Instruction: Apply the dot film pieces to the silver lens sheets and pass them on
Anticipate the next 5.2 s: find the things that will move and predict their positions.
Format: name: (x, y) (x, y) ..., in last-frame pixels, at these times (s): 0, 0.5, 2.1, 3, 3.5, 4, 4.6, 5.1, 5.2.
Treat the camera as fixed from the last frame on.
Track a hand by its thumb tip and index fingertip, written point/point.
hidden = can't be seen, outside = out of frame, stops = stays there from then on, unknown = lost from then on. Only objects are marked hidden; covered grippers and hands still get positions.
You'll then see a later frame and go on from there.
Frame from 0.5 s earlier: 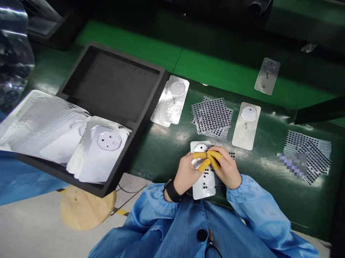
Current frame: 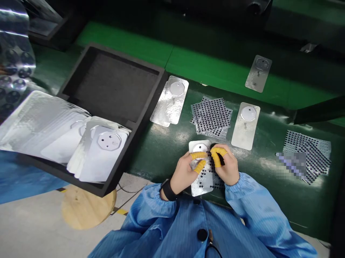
silver lens sheet: (201, 168) (195, 171) (204, 169) (132, 115) (85, 81) stops
silver lens sheet: (258, 73) (258, 73) (258, 73) (258, 73) (213, 38) (204, 112) (196, 167) stops
clear film with black dots: (211, 172) hidden hidden (213, 164) (213, 164) (213, 164) (214, 172) (218, 171) (218, 171)
left hand: (201, 160)/(205, 156) (196, 169)/(186, 142) (199, 167)/(202, 168) unknown
right hand: (213, 152)/(209, 152) (201, 164)/(192, 168) (205, 167)/(214, 142) unknown

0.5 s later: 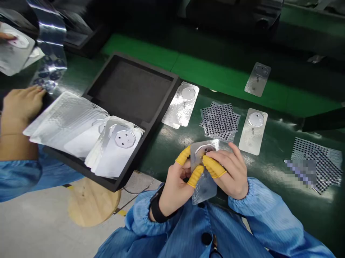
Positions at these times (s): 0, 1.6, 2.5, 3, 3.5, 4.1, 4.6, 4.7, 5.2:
silver lens sheet: (204, 172) (212, 171) (147, 116) (109, 84) stops
silver lens sheet: (258, 79) (258, 79) (258, 79) (241, 37) (218, 122) (205, 169) (205, 170) (204, 170) (190, 160)
clear film with black dots: hidden hidden (220, 168) (220, 168) (220, 168) (222, 175) (227, 173) (227, 174) (224, 172)
left hand: (209, 168)/(198, 143) (214, 165)/(213, 169) unknown
right hand: (213, 165)/(205, 167) (215, 168)/(224, 145) unknown

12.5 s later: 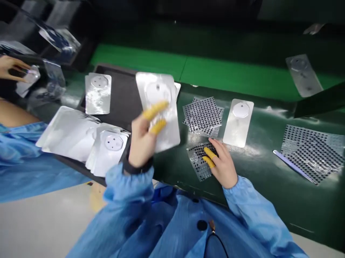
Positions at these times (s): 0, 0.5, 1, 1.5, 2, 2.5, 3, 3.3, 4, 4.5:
silver lens sheet: (158, 111) (198, 167) (196, 167) (172, 157) (190, 160) (188, 159) (189, 159) (153, 155) (190, 169) (190, 164)
clear film with black dots: (204, 159) (197, 157) (193, 156) (194, 153) (194, 153) (194, 153) (194, 153) (194, 153) (197, 159) (199, 155)
left hand: (166, 116)/(167, 104) (198, 161)/(199, 161) (193, 168)/(200, 165) (166, 155)/(163, 137) (180, 165)/(177, 143) (180, 165)/(178, 143) (184, 164)/(179, 142) (149, 149)/(150, 141) (190, 162)/(195, 161) (186, 160)/(194, 157)
right hand: (205, 155)/(201, 151) (200, 159)/(196, 150) (195, 165)/(189, 164) (199, 152)/(193, 152) (183, 169)/(183, 161) (186, 165)/(184, 165) (185, 167)/(177, 148) (201, 160)/(196, 154) (196, 162)/(190, 163) (194, 159)/(189, 154)

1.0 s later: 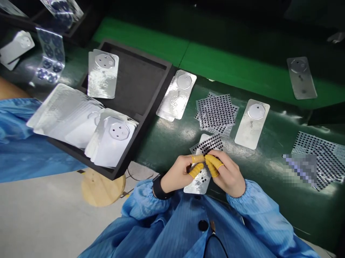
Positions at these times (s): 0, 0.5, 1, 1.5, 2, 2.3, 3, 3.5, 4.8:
silver lens sheet: (200, 165) (175, 152) (196, 157) (195, 155) (195, 156) (159, 148) (196, 166) (197, 161) (196, 164)
left hand: (206, 166)/(213, 164) (181, 150)/(177, 132) (198, 162)/(197, 139) (197, 162)/(198, 140) (199, 162)/(197, 139) (161, 142)/(162, 133) (203, 160)/(208, 159) (198, 157)/(206, 155) (196, 169)/(192, 142)
right hand: (210, 163)/(204, 162) (214, 151)/(209, 150) (203, 168)/(200, 159) (205, 163)/(200, 162) (201, 165)/(198, 144) (211, 159)/(207, 152) (210, 161)/(204, 161) (207, 157)/(202, 151) (202, 171)/(194, 158)

